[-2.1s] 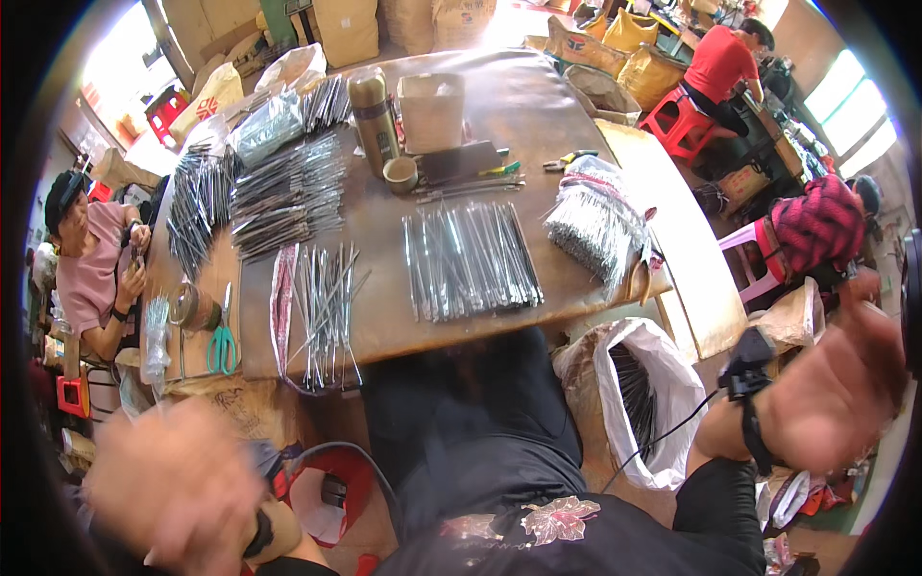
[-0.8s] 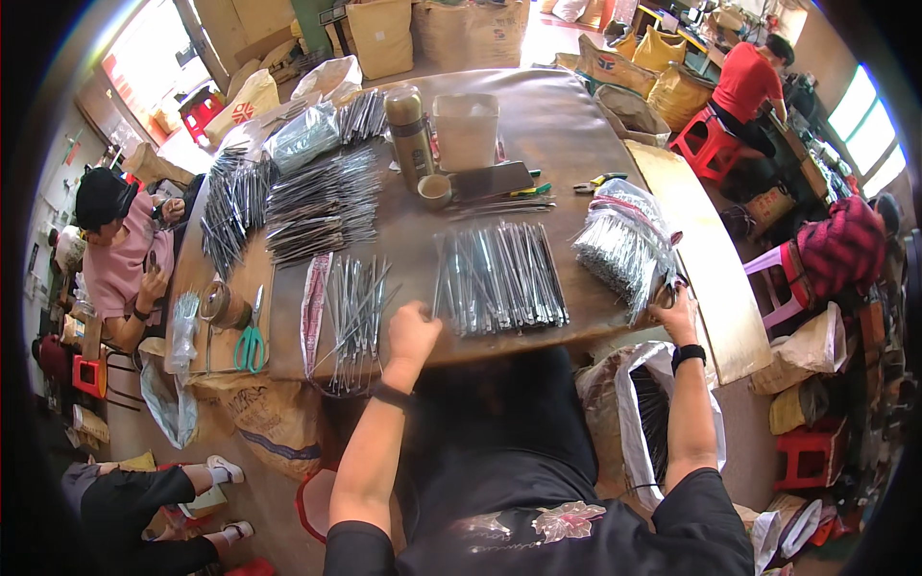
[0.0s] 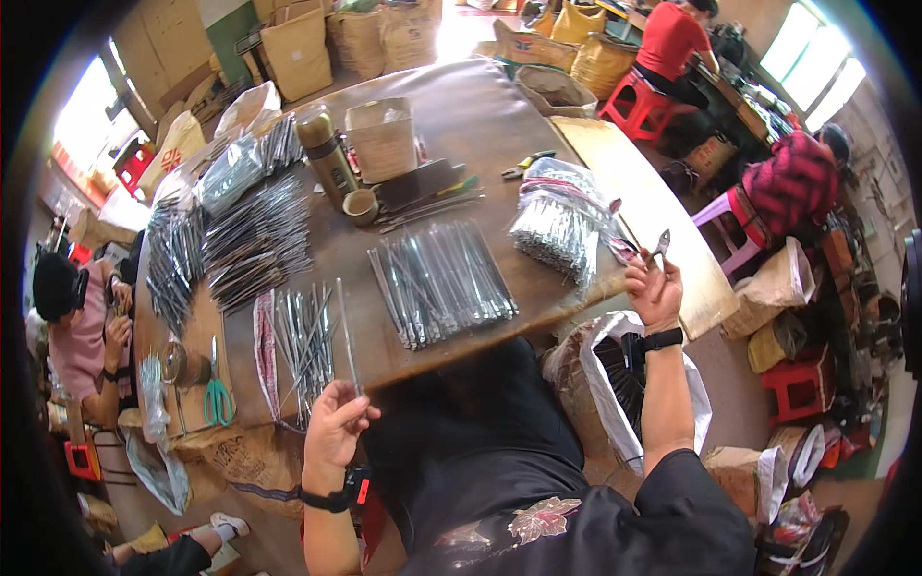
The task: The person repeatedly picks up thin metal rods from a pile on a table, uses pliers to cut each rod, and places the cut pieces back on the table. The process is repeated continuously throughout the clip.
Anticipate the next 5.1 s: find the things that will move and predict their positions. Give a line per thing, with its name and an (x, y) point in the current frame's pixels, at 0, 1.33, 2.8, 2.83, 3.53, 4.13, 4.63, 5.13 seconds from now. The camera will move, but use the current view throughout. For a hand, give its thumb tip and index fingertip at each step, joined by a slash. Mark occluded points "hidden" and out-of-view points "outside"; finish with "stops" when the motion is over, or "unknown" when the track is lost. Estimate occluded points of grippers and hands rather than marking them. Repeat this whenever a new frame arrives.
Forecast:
pliers with brown handles: (658, 256) (604, 308) (488, 353) (488, 353) (483, 363) (489, 342) (491, 339) (500, 343)
flat metal rod: (347, 334) (409, 341) (416, 376) (416, 376) (401, 378) (390, 380) (406, 381) (432, 403)
thin metal wire rod: hidden (598, 282) (466, 362) (466, 363) (466, 366) (465, 371) (464, 367) (457, 363)
left hand: (363, 398)/(355, 388) (415, 380)/(410, 364) (452, 430)/(452, 411) (452, 432)/(452, 412) (451, 409)/(442, 408) (446, 410)/(455, 385) (449, 412)/(454, 388) (441, 410)/(445, 394)
right hand: (664, 259)/(646, 251) (611, 279)/(604, 277) (465, 375)/(461, 364) (464, 375)/(460, 365) (462, 381)/(459, 371) (471, 353)/(471, 351) (469, 351)/(469, 348) (499, 335)/(481, 344)

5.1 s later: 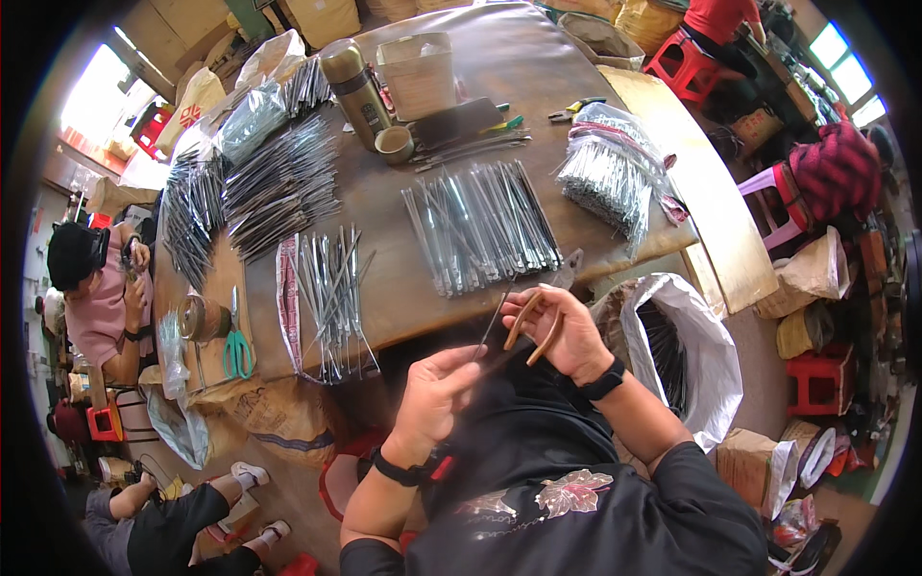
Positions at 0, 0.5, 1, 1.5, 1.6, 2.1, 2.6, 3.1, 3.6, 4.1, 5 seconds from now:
pliers with brown handles: (552, 300) (499, 335) (480, 335) (487, 341) (491, 337) (505, 310) (551, 303) (569, 291) (673, 248) (662, 223) (669, 220)
flat metal rod: (466, 359) (496, 385) (495, 394) (500, 391) (492, 360) (311, 289) hidden hidden hidden hidden hidden
thin metal wire rod: (496, 315) (466, 305) (463, 299) (469, 303) (450, 321) hidden hidden hidden hidden hidden hidden
flat metal rod: hidden hidden hidden hidden hidden hidden (420, 243) (417, 232) (394, 259) (396, 257) (397, 270)
left hand: (475, 366)/(481, 350) (430, 352)/(433, 328) (432, 353)/(435, 331) (442, 356)/(441, 335) (443, 359)/(433, 334) (321, 329)/(313, 321) (422, 313)/(408, 311) (451, 270)/(434, 268) (399, 311)/(406, 302) (401, 321)/(403, 306) (403, 338)/(405, 321)
right hand: (543, 287)/(523, 297) (510, 365)/(484, 312) (502, 354)/(478, 312) (506, 352)/(492, 331) (506, 351)/(494, 331) (517, 349)/(492, 309) (553, 342)/(531, 302) (570, 335)/(549, 296) (672, 258)/(656, 241) (642, 232)/(647, 223) (645, 223)/(656, 217)

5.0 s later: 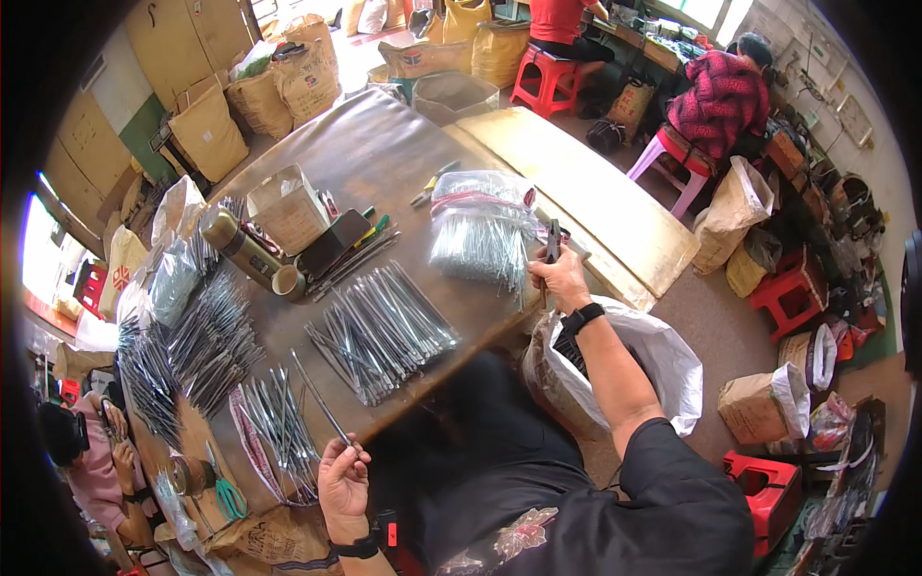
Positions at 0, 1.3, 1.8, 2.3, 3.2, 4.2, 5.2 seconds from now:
pliers with brown handles: (552, 251) (447, 373) (436, 397) (444, 367) (424, 388) (429, 394) (435, 415)
flat metal rod: (321, 397) (373, 418) (327, 421) (340, 430) hidden (438, 463) (444, 456)
thin metal wire rod: (545, 288) (436, 373) (433, 389) (408, 405) (408, 405) (408, 398) (407, 388)
left hand: (349, 450)/(346, 435) (408, 453)/(397, 443) (401, 451)/(390, 444) (401, 461)/(390, 443) (384, 438)/(399, 448) (400, 437)/(398, 428) (396, 435)/(393, 423)
right hand: (529, 264)/(539, 253) (421, 396)/(425, 386) (405, 422)/(409, 416) (410, 387)/(408, 372) (405, 422)/(404, 413) (405, 420)/(403, 413) (456, 426)/(420, 396)

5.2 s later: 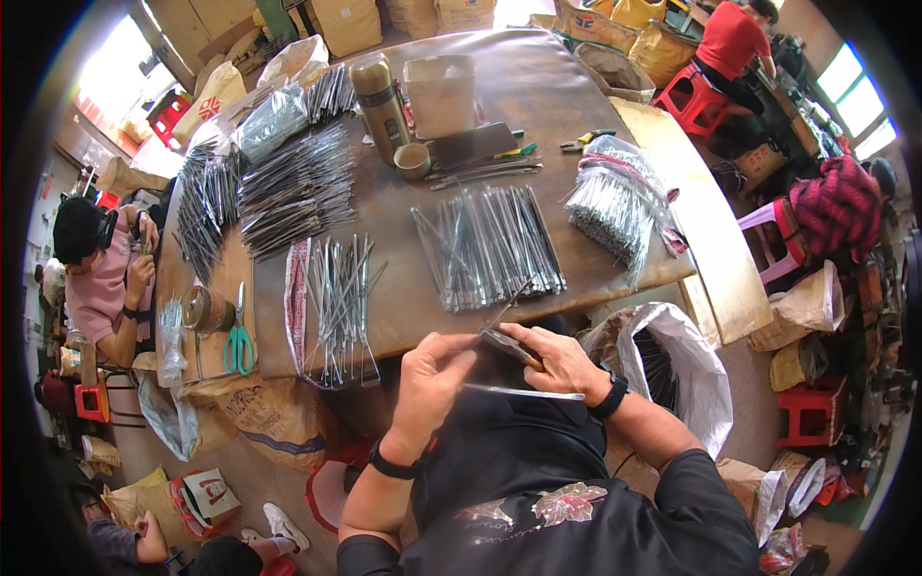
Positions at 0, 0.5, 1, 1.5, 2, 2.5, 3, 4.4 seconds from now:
pliers with brown handles: (514, 348) (512, 342) (520, 325) (532, 325) (612, 299) (639, 290) (654, 271) (646, 282)
flat metal rod: (521, 392) (455, 355) (319, 287) hidden hidden hidden hidden hidden
thin metal wire rod: (504, 310) (470, 333) hidden hidden hidden hidden hidden hidden
flat metal rod: hidden hidden hidden (424, 238) (418, 241) (408, 246) (425, 261) (453, 304)
left hand: (475, 351)/(477, 338) (465, 364)/(455, 333) (322, 322)/(313, 321) (455, 287)/(438, 279) (423, 271)/(400, 273) (416, 283)/(413, 283) (418, 324)/(421, 311) (446, 359)/(445, 341)
right hand: (528, 369)/(509, 323) (526, 359)/(510, 333) (526, 364)/(505, 326) (536, 366)/(510, 326) (602, 322)/(587, 292) (631, 311)/(623, 301) (634, 275)/(643, 275) (639, 258)/(632, 256)

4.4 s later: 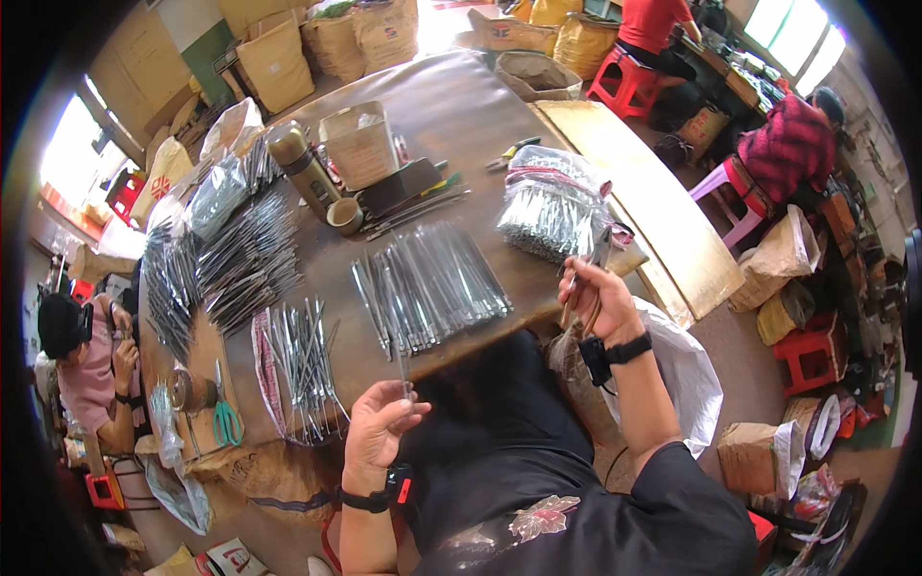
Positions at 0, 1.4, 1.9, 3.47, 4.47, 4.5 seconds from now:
pliers with brown handles: (589, 285) (499, 333) (489, 338) (469, 379) (467, 364) (472, 359)
flat metal rod: (399, 350) (412, 375) (425, 379) (474, 417) (285, 350) (282, 348)
thin metal wire rod: (572, 285) (460, 365) (462, 357) (445, 345) hidden hidden
left hand: (406, 402)/(404, 385) (445, 416)/(443, 398) (454, 417)/(454, 397) (426, 385)/(427, 375) (303, 380)/(297, 373) (300, 379)/(291, 372)
right hand: (578, 263)/(570, 263) (472, 346)/(472, 337) (464, 356)/(461, 343) (492, 398)/(468, 366) (482, 396)/(460, 374) (485, 394)/(463, 372)

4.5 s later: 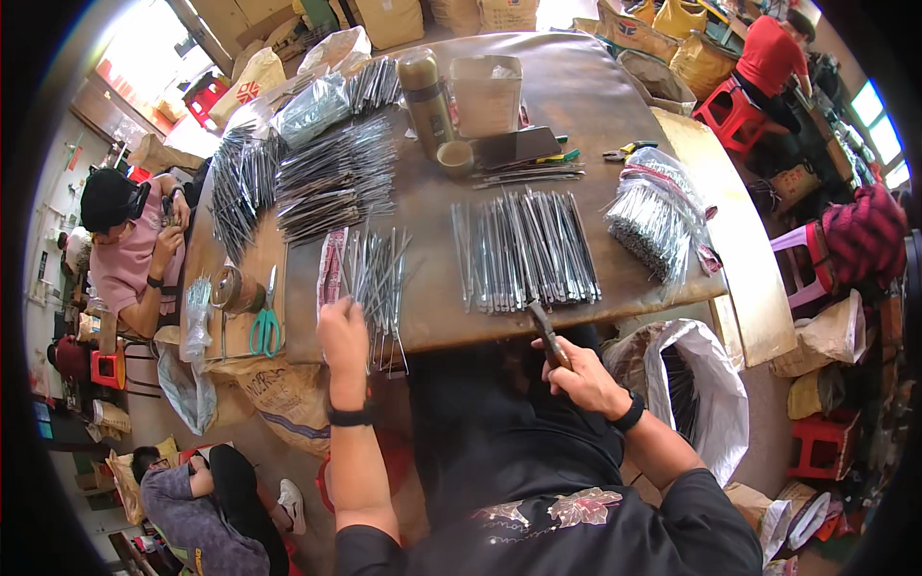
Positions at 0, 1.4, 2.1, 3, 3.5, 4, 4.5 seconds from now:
pliers with brown handles: (549, 336) (702, 291) (702, 297) (584, 330) (575, 344) (587, 313) (564, 322)
flat metal rod: hidden (443, 285) (456, 282) (487, 329) (452, 306) (480, 318) (509, 331)
thin metal wire rod: hidden hidden (685, 291) (578, 325) (575, 332) (542, 335) (538, 332)
left hand: (365, 307)/(356, 298) (447, 357)/(446, 340) (459, 361)/(458, 343) (509, 380)/(502, 364) (505, 372)/(497, 358) (504, 384)/(503, 361) (505, 369)/(515, 365)
right hand: (552, 373)/(535, 346) (681, 288)/(688, 292) (706, 266)/(695, 264) (551, 341)/(557, 332) (534, 354)/(539, 343) (554, 320)/(554, 308) (535, 333)/(535, 323)

